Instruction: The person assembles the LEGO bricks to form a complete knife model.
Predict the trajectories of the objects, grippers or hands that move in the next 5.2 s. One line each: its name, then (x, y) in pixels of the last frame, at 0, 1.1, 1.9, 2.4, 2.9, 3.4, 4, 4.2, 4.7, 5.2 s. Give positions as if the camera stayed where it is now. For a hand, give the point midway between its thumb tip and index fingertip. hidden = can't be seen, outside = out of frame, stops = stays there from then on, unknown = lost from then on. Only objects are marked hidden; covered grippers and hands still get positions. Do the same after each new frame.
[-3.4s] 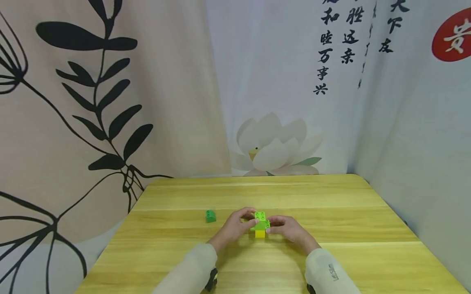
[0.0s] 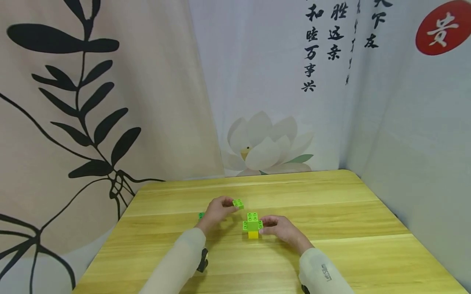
lime green square brick: (238, 204) (243, 195) (248, 201) (251, 209) (253, 213) stops
left hand: (233, 205) (236, 194) (242, 201) (245, 208) (248, 211) stops

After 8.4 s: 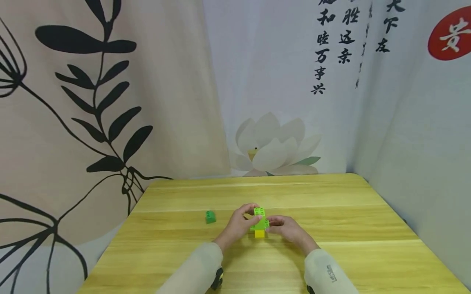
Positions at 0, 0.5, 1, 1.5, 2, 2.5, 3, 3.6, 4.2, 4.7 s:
left hand: (257, 212) (256, 211) (255, 210) (255, 211) (254, 210) (253, 210) (247, 212) (245, 213) (238, 209) (223, 196)

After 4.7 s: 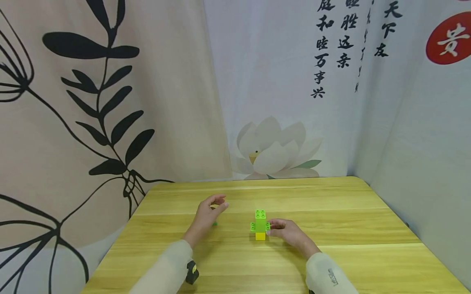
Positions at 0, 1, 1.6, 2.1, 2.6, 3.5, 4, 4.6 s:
dark green sloped brick: (212, 220) (212, 220) (213, 219) (212, 217) (226, 203) (253, 200) (258, 205) (260, 210)
left hand: (223, 199) (201, 210) (206, 218) (207, 214) (220, 201) (248, 199) (253, 205) (254, 209)

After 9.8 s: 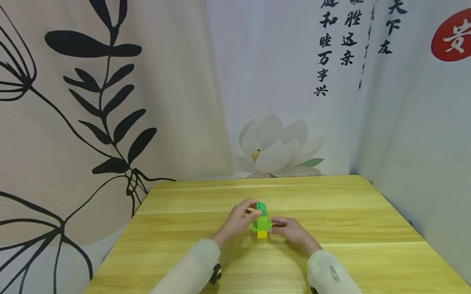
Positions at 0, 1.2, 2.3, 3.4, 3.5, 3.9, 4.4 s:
lime green square brick: (263, 218) (263, 218) (261, 211) (260, 206) (260, 206) (259, 207) (258, 212)
dark green sloped brick: (262, 209) (262, 210) (260, 201) (260, 197) (259, 197) (258, 199) (256, 205)
left hand: (257, 208) (257, 210) (255, 200) (254, 197) (254, 198) (253, 201) (251, 209)

